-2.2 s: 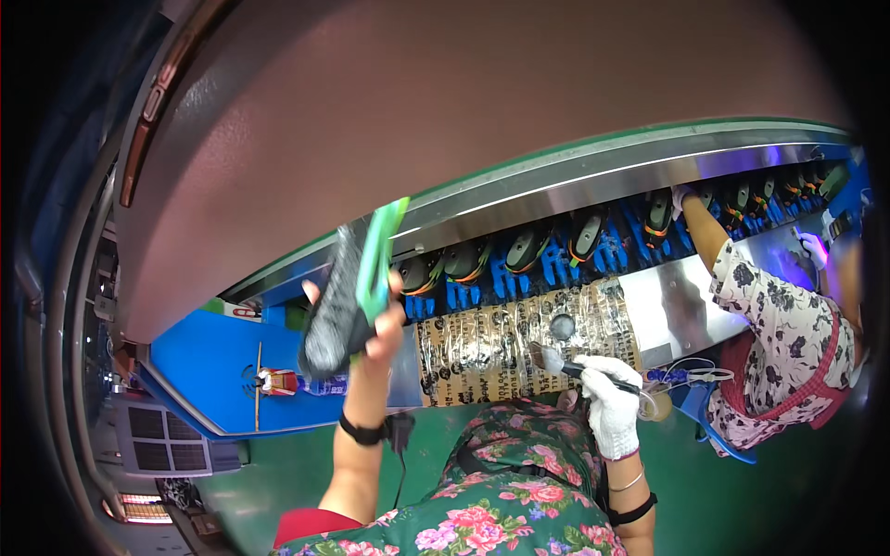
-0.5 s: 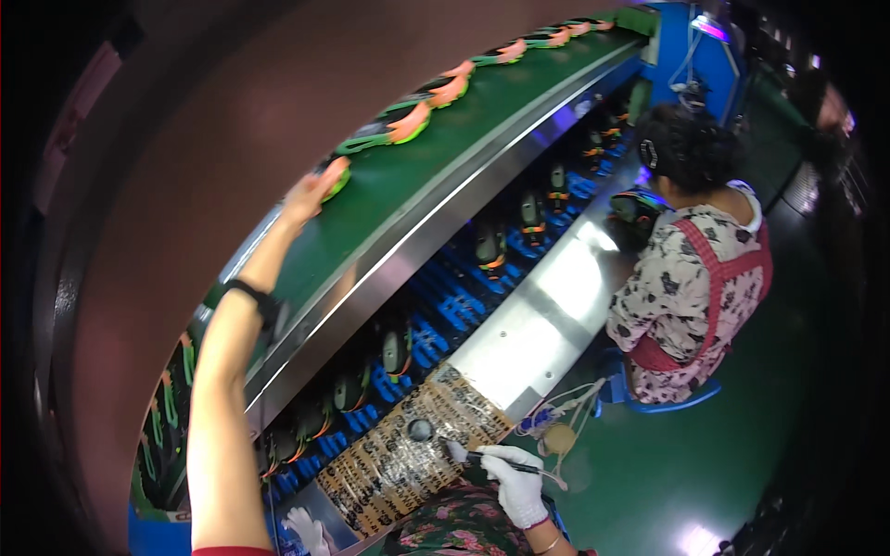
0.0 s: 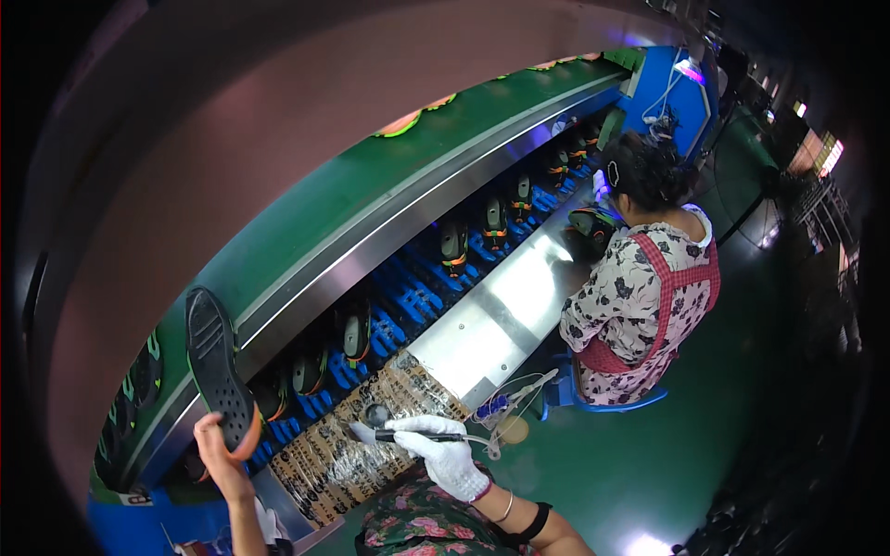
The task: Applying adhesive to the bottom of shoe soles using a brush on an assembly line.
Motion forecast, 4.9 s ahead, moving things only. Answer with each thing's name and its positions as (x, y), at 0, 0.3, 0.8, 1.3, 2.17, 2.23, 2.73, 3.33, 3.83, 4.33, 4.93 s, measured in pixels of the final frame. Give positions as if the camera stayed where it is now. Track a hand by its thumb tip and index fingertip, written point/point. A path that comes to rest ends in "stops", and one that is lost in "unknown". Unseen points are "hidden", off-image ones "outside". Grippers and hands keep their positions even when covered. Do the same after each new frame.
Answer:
glue brush with feed tube: (388, 435) (337, 442) (309, 447) (295, 455) (295, 478) (299, 489) (314, 476) (333, 485) (340, 502) (354, 488) (357, 494)
black sole with green and orange trim: (220, 373) (264, 411) (337, 462) (341, 462) (331, 453) (326, 456) (309, 459) (290, 454) (277, 442) (274, 437) (262, 440)
left hand: (221, 428)/(214, 413) (266, 427)/(278, 427) (281, 461)/(330, 427) (286, 474)/(345, 434) (298, 478)/(355, 450) (295, 478)/(350, 453) (270, 471)/(333, 444) (255, 465)/(331, 448) (255, 458)/(318, 440) (240, 460)/(315, 438) (258, 453)/(303, 437)
right hand: (399, 437)/(393, 426) (355, 447)/(343, 432) (327, 461)/(318, 450) (324, 476)/(304, 467) (333, 501)/(304, 488) (334, 503)/(307, 491) (345, 501)/(321, 492) (361, 508)/(342, 499) (365, 513)/(352, 504) (373, 503)/(366, 491) (376, 509)/(369, 497)

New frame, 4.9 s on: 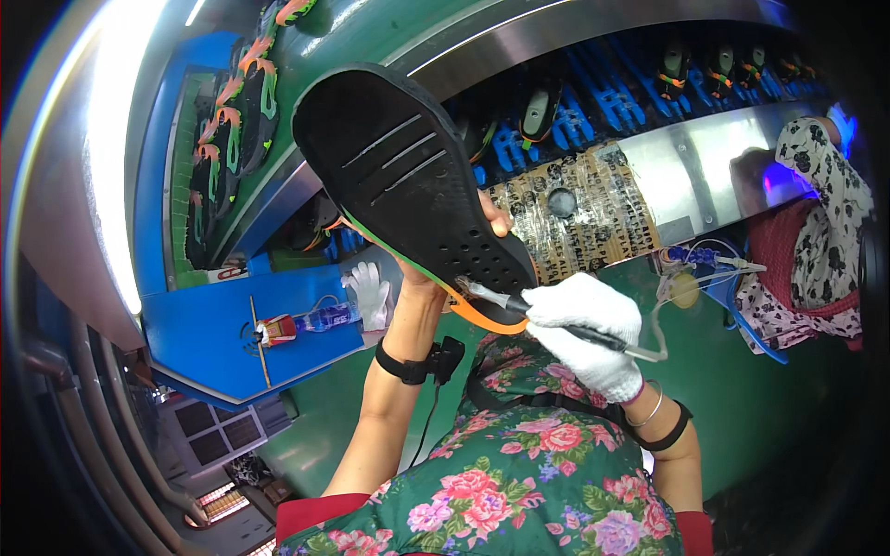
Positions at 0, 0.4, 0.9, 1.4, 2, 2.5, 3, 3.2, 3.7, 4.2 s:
glue brush with feed tube: (516, 304) (507, 318) (500, 319) (506, 327) (534, 304) (516, 358) (510, 329) (522, 318) (583, 274) (595, 296)
black sole with green and orange trim: (409, 197) (394, 194) (395, 180) (415, 176) (437, 177) (499, 190) (532, 209) (517, 211) (529, 239) (509, 244)
left hand: (397, 216)/(472, 203) (404, 210)/(461, 202) (394, 204)/(463, 185) (375, 194)/(475, 174) (399, 184)/(498, 186) (387, 162)/(525, 161) (469, 149)/(541, 177) (462, 156)/(544, 185) (506, 230)/(541, 240) (458, 239)/(506, 253)
right hand: (530, 332)/(532, 314) (526, 343)/(526, 327) (518, 350)/(512, 336) (526, 353)/(523, 342) (545, 343)/(544, 329) (536, 373)/(524, 357) (535, 353)/(524, 341) (532, 336)/(529, 326) (574, 303)/(578, 285) (582, 323)/(591, 311)

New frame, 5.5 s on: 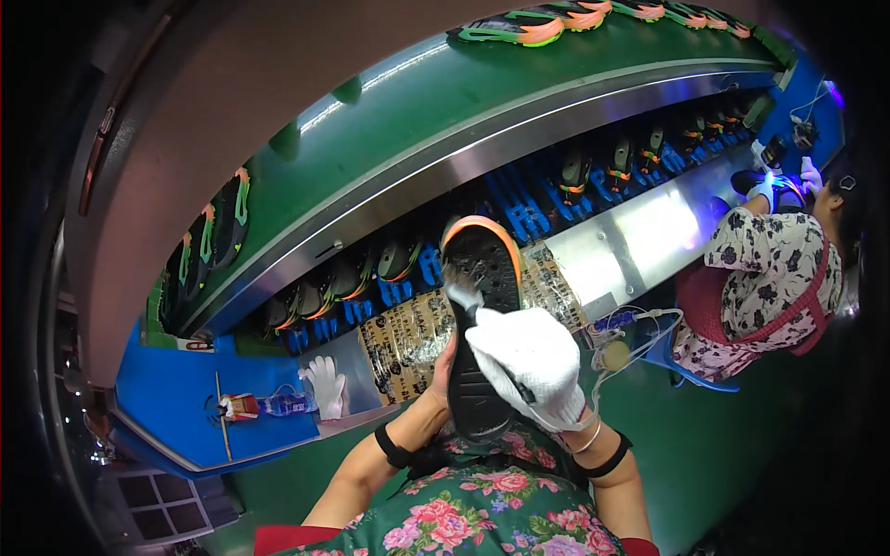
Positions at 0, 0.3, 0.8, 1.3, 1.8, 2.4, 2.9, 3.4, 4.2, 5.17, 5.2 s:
glue brush with feed tube: (473, 311) (475, 304) (457, 321) (453, 329) (464, 362) (452, 388) (462, 355) (457, 389) (446, 388) (487, 319) (481, 322)
black sole with green and orange trim: (481, 322) (463, 311) (432, 281) (437, 257) (428, 253) (415, 257) (420, 247) (443, 265) (400, 264) (234, 266) (235, 257)
left hand: (445, 330)/(488, 319) (427, 320)/(472, 305) (397, 300)/(474, 268) (394, 279)/(475, 255) (374, 280)/(458, 244) (367, 286)/(469, 268) (375, 274)/(467, 266) (419, 273)/(461, 273) (375, 271)/(463, 258) (213, 264)/(274, 208) (219, 261)/(275, 213)
right hand: (488, 347)/(483, 332) (489, 340)/(482, 324) (471, 345)/(469, 330) (476, 364)/(464, 346) (480, 380)/(477, 368) (474, 404)/(467, 390) (480, 386)/(473, 373) (497, 408)/(463, 406) (469, 397)/(460, 385) (507, 321)/(502, 305) (500, 326)/(494, 311)

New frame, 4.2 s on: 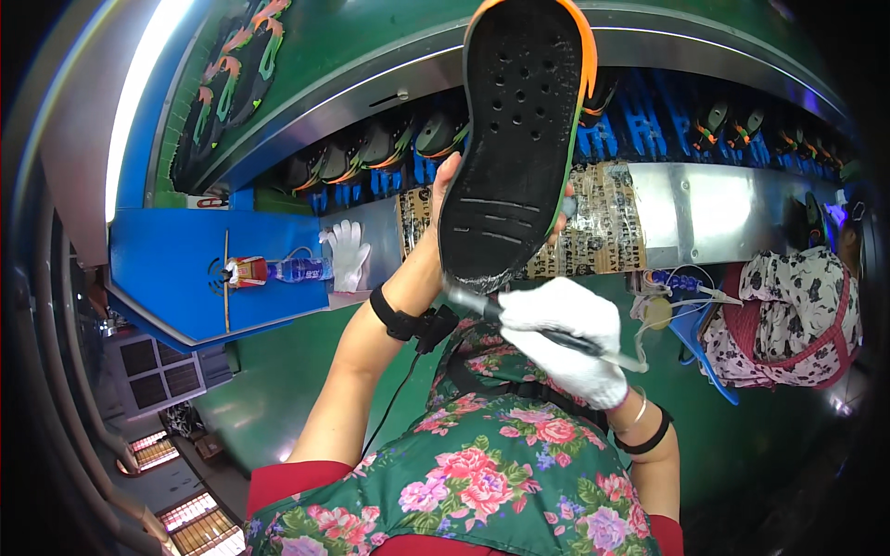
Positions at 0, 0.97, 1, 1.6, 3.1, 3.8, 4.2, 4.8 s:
glue brush with feed tube: (495, 313) (560, 236) (550, 237) (591, 253) (563, 211) (515, 178) (512, 188) (494, 206)
black sole with green and orange trim: (512, 146) (289, 112) (286, 101) (280, 45) stops
black sole with green and orange trim: hidden hidden hidden hidden (502, 175) (534, 219) (519, 207) (496, 194)
left hand: (438, 141)/(554, 155) (225, 117)/(314, 49) (236, 113)/(315, 56) outside (477, 215)/(520, 183) (463, 203)/(550, 202) (454, 199)/(538, 190) (443, 199)/(527, 191)
right hand: (519, 331)/(514, 314) (583, 248)/(582, 227) (572, 249)/(571, 230) (604, 262)/(607, 249) (576, 247)/(587, 215) (541, 225)/(531, 191) (532, 242)/(526, 202) (521, 262)/(504, 223)

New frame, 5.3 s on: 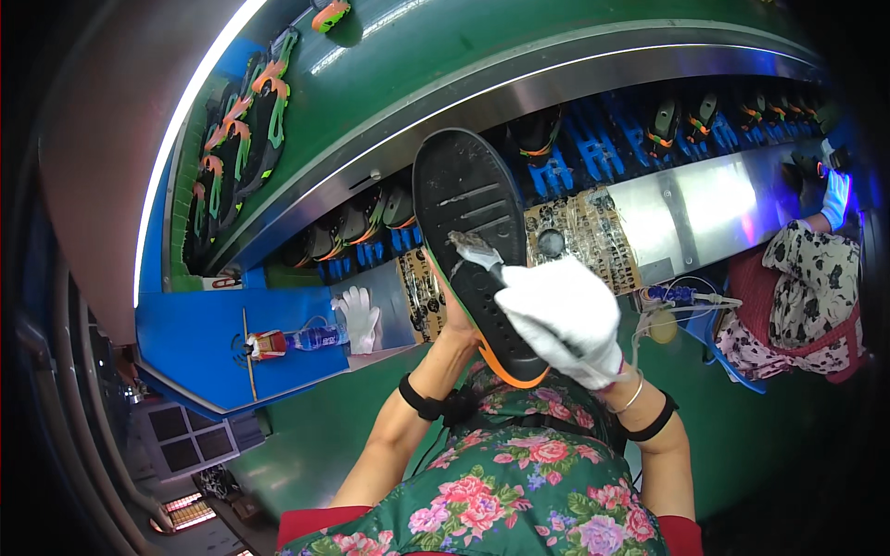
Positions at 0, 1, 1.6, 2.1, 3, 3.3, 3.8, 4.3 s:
glue brush with feed tube: (499, 272) (499, 323) (512, 326) (515, 330) (523, 329) (524, 330) (566, 317) (556, 324)
black sole with green and orange trim: (476, 254) (441, 230) (431, 225) (424, 218) (431, 200) (445, 190) (458, 188) (460, 190)
left hand: (433, 256)/(509, 245) (377, 250)/(493, 231) (372, 240)/(480, 226) (411, 231)/(481, 222) (429, 223)/(490, 201) (431, 210)/(501, 195) (449, 205)/(519, 197) (480, 210)/(527, 204)
right hand: (515, 322)/(500, 298) (519, 354)/(511, 344) (529, 352)/(528, 333) (531, 357)/(530, 339) (526, 371)/(521, 356) (533, 375)/(531, 357) (571, 347)/(576, 333) (566, 358)/(569, 341)

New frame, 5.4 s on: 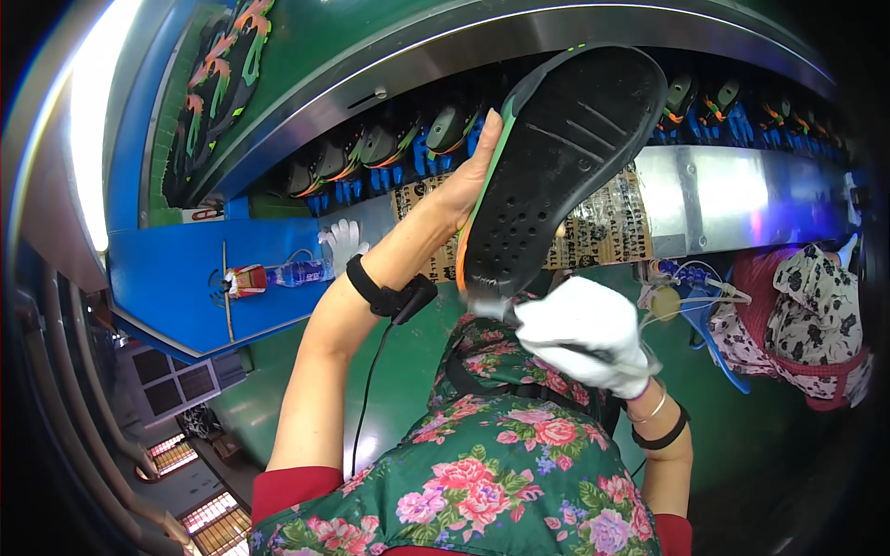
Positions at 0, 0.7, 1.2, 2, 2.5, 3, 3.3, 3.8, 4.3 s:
glue brush with feed tube: (512, 316) (552, 257) (567, 271) (534, 212) (555, 186) (518, 229) (494, 254) (495, 257) (499, 286)
black sole with green and orange trim: (545, 174) (510, 201) (507, 220) (545, 213) (511, 177) (514, 130) (491, 137) (459, 142) (457, 142)
left hand: (482, 105)/(566, 133) (485, 154)/(546, 177) (458, 206)/(504, 208) (481, 227)/(558, 233) (454, 179)/(549, 178) (464, 150)/(580, 155) (453, 145)/(558, 134) (397, 157)/(519, 117) (394, 161)/(526, 129)
right hand: (532, 337)/(526, 325) (573, 276)/(575, 252) (567, 311)/(572, 294) (556, 289)/(542, 247) (544, 253)/(545, 217) (531, 285)/(532, 256) (515, 293)/(508, 276) (511, 304)/(496, 283) (515, 315)/(517, 299)

